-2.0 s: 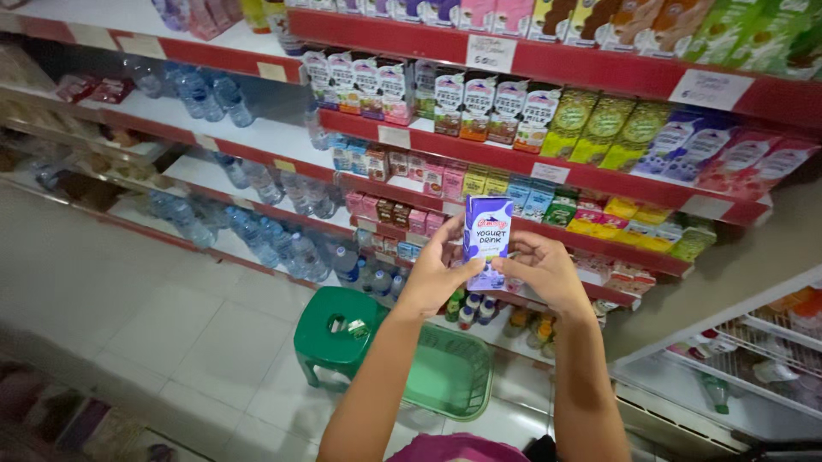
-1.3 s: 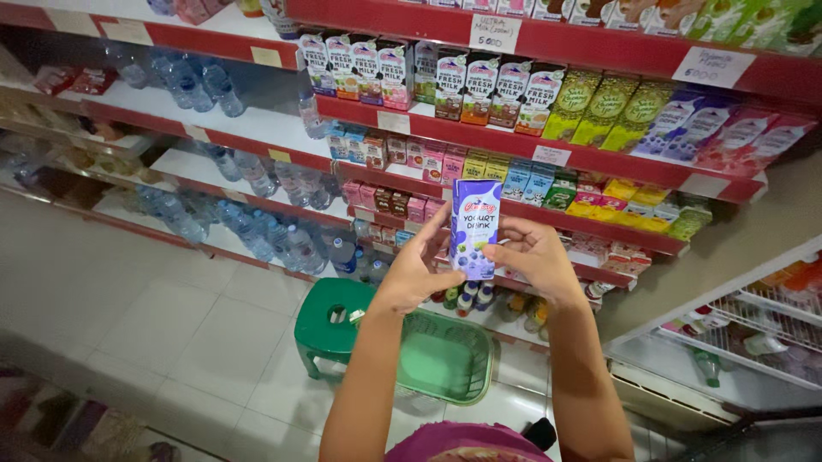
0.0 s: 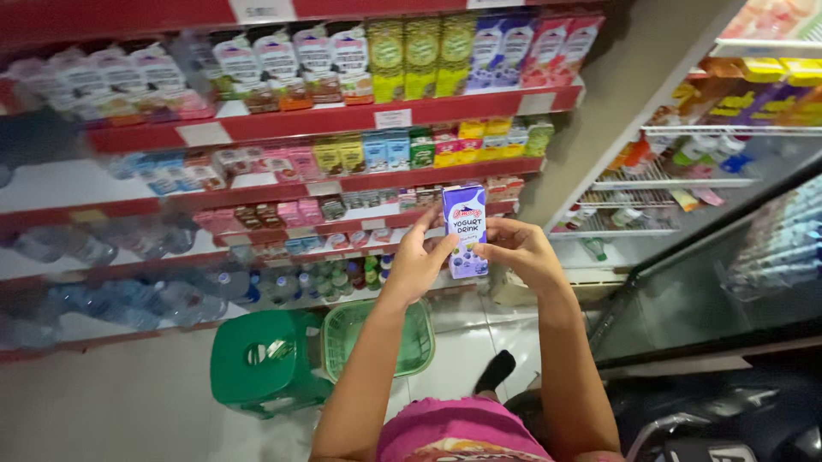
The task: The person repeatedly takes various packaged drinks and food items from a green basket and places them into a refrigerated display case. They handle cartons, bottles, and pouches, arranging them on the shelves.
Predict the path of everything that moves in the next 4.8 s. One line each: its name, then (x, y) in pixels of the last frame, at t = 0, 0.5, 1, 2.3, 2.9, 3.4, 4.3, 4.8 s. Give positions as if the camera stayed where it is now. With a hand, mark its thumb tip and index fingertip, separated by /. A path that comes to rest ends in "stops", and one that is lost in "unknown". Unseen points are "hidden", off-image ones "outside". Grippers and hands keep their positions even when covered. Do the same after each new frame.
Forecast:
purple yogurt drink carton: (466, 232) (610, 197) outside outside outside stops
small green drink carton: (276, 350) (276, 350) (276, 350) (276, 350) (276, 350) (276, 350) (276, 350) (188, 310)
left hand: (454, 238)/(443, 203) (554, 220)/(540, 187) (812, 155)/(821, 99) outside (587, 151)/(591, 128) (235, 283)/(214, 272) (189, 380)/(176, 372) (219, 346)/(195, 343)
right hand: (479, 250)/(474, 226) (560, 239)/(579, 211) (803, 149)/outside outside (664, 140)/(672, 137) (385, 200)/(388, 197) (275, 308)/(266, 283) (252, 315)/(244, 296)

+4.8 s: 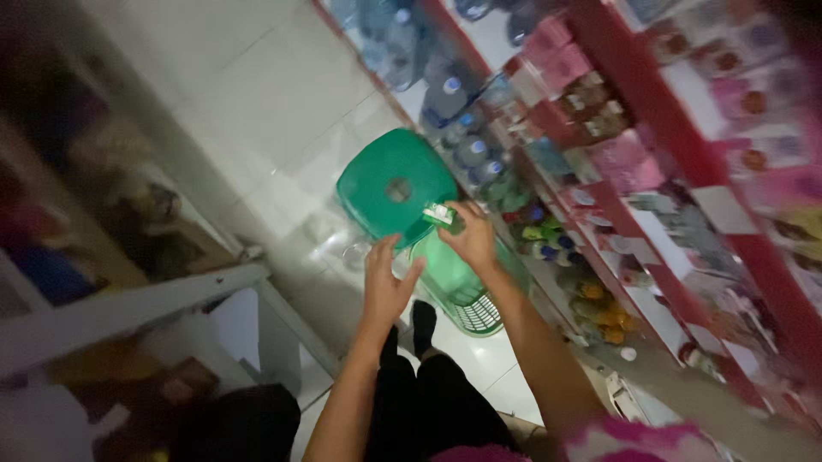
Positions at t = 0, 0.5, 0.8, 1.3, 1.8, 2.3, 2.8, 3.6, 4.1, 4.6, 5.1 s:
small green drink carton: (441, 216) (591, 314) (744, 415) outside outside outside outside hidden hidden hidden hidden
left hand: (423, 261)/(398, 235) (609, 311)/(583, 267) (741, 363)/(712, 348) outside outside outside outside (733, 454)/(758, 430) (684, 399)/(701, 389) (676, 380)/(691, 368) (669, 375)/(684, 364)
right hand: (442, 229)/(449, 204) (582, 331)/(621, 302) (728, 433)/(790, 410) outside outside outside outside (758, 451)/(784, 458) (757, 352)/(792, 360) (719, 330)/(748, 339) (726, 328)/(753, 335)

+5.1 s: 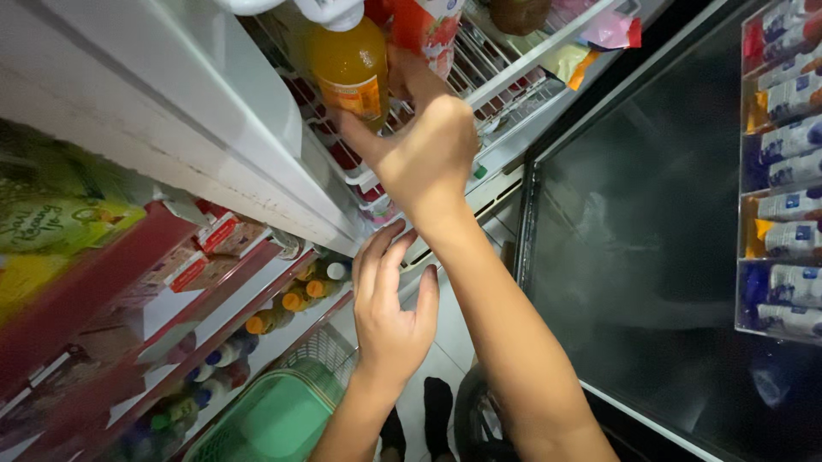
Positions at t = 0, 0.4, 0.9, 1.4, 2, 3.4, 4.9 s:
orange juice bottle with white cap: (347, 64) hidden (434, 262) (396, 290) outside outside outside
white and red bottle with blue cap: (426, 26) (426, 26) (426, 26) outside (548, 236) outside outside
left hand: (429, 268)/(409, 232) (438, 275)/(403, 235) (496, 269)/(447, 215) (476, 277)/(424, 239) (391, 401)/(346, 332) outside outside
right hand: (342, 112)/(382, 49) (401, 163)/(445, 97) (465, 275)/(464, 209) (420, 6)/outside (516, 232)/(600, 187) outside outside

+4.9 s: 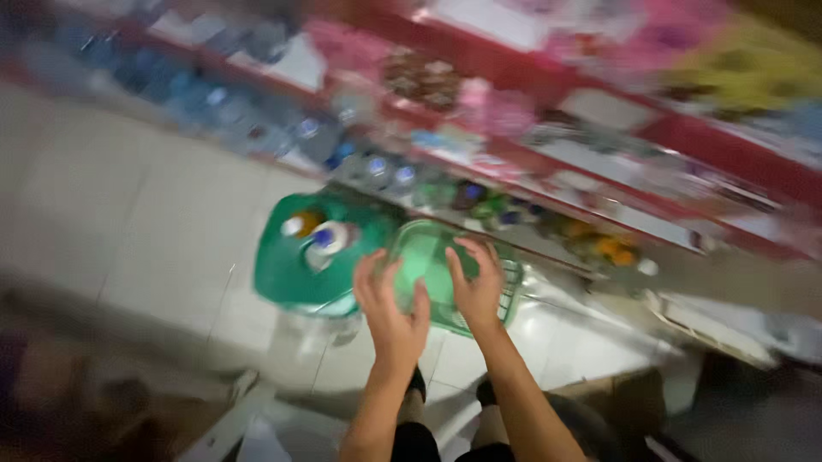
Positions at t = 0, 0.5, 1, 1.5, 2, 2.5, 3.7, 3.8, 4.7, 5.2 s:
chocolate milk bottle with brown cap: outside outside outside outside outside outside (716, 294) (699, 290) (654, 286) (629, 288)
left hand: (420, 281)/(396, 259) (652, 315)/(657, 277) outside outside outside outside outside outside outside outside
right hand: (449, 252)/(458, 240) (684, 297)/(696, 293) outside outside outside outside outside outside outside outside

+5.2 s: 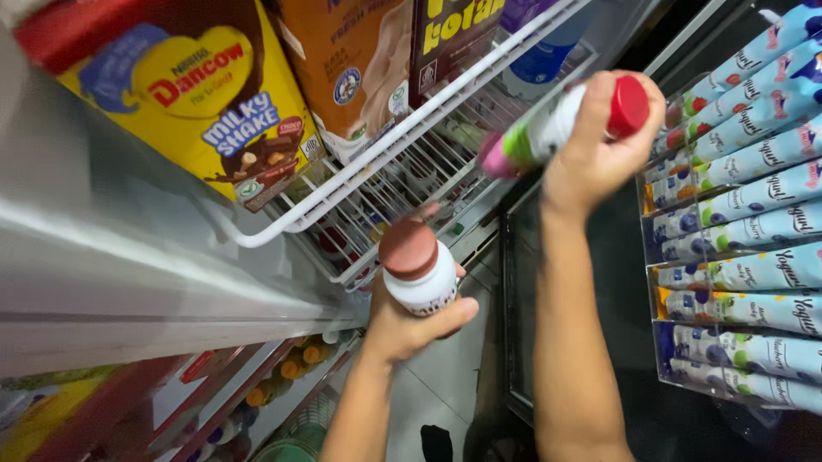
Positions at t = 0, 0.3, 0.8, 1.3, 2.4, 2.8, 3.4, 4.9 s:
white and red bottle with blue cap: hidden hidden hidden hidden hidden hidden (461, 249) outside
chocolate milk bottle with brown cap: (419, 272) (430, 302) (386, 365) (372, 367) (371, 356) (362, 355) (330, 414) outside
strawberry milk bottle with red cap: (565, 126) (480, 231) (408, 294) (393, 295) (390, 284) (381, 285) (350, 332) outside
left hand: (470, 307)/(436, 222) (467, 358)/(467, 304) (419, 399)/(421, 355) (406, 400)/(407, 356) (408, 388)/(407, 347) (400, 387)/(399, 345) (371, 453)/(376, 387) outside
right hand: (602, 85)/(618, 78) (534, 184)/(477, 189) (318, 162)/(337, 106) (310, 142)/(321, 105) (361, 95)/(374, 74) (397, 88)/(416, 68) (500, 250)/(532, 234) outside

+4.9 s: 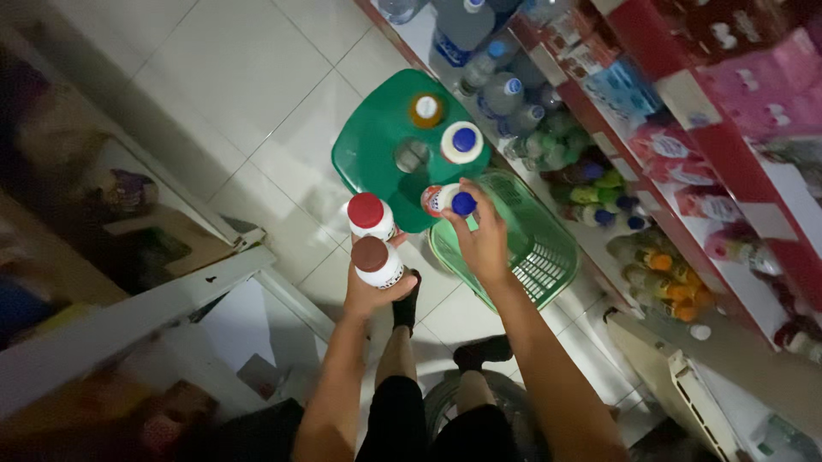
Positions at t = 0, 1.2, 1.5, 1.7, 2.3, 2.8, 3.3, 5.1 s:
white and red bottle with blue cap: (447, 200) (404, 186) (404, 186) (404, 186) (404, 186) (404, 186) (404, 186) hidden
chocolate milk bottle with brown cap: (379, 263) (363, 177) (353, 140) (361, 138) (375, 147) (350, 174) (350, 174) hidden
strawberry milk bottle with red cap: (370, 217) (352, 119) (370, 88) (378, 91) (376, 98) (368, 137) (368, 137) hidden
left hand: (412, 279)/(374, 220) (403, 196)/(375, 153) (392, 155)/(365, 120) (391, 147)/(367, 110) (390, 157)/(359, 121) (409, 214)/(396, 165) (672, 391)/(705, 341) outside
right hand: (445, 212)/(465, 186) (379, 135)/(386, 107) (384, 109)/(388, 78) (391, 110)/(393, 82) (394, 125)/(389, 85) (498, 207)/(514, 177) (736, 361)/(779, 349) outside

